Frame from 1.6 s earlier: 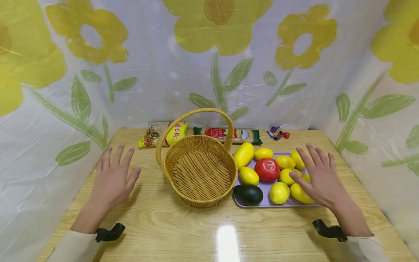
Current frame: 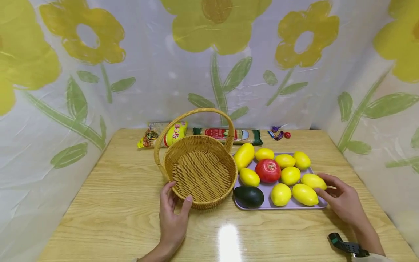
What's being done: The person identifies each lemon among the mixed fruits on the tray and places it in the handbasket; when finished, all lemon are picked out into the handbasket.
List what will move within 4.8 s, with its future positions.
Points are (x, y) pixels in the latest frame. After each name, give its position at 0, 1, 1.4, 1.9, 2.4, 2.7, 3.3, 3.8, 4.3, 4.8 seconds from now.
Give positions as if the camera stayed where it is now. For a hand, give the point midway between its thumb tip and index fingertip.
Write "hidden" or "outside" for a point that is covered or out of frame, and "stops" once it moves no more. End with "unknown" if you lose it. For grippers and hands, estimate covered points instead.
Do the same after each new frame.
yellow lemon: (314, 182) (223, 180) (202, 190) (212, 176) stops
yellow lemon: (301, 160) (301, 160) (301, 160) (301, 160) (301, 160) (301, 160) (303, 151) (247, 165) (207, 191) (193, 158)
right hand: (309, 181) (222, 176) (201, 187) (265, 147) (302, 145) (298, 154) (293, 148) (243, 162) (206, 185) (235, 180)

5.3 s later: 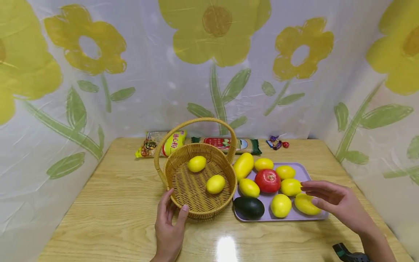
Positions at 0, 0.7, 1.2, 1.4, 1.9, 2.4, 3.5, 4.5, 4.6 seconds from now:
yellow lemon: (307, 204) (307, 202) (284, 191) (253, 190) (202, 202) (199, 190) stops
yellow lemon: (285, 172) (285, 172) (285, 172) (285, 172) (285, 172) hidden (284, 174) (220, 194) (210, 200)
right hand: (301, 191) (303, 199) (280, 189) (251, 187) (201, 198) (250, 167) (279, 170) (216, 191) (213, 194)

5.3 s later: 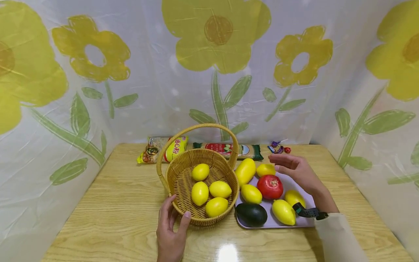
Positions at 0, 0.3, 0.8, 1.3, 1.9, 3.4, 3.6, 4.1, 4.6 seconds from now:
yellow lemon: (266, 170) (266, 170) (265, 170) (271, 160) (206, 206) (187, 198) stops
yellow lemon: (295, 200) (295, 200) (295, 200) (295, 200) (295, 200) (297, 200) (293, 196) (222, 202) (217, 203)
right hand: (266, 162) (264, 165) (263, 167) (267, 159) (211, 200) (295, 198) (290, 193) (219, 198) (214, 203)

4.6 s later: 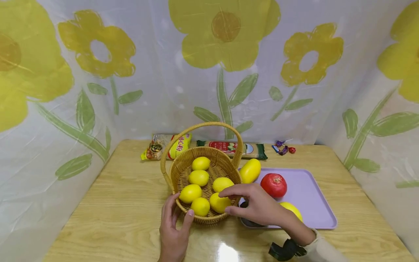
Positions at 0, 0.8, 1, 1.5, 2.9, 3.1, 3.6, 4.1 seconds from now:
yellow lemon: (290, 213) (290, 213) (287, 212) (287, 206) (204, 206) stops
right hand: (218, 202) (288, 209) (283, 209) (279, 202) (254, 191) (268, 191) (254, 189) (251, 189)

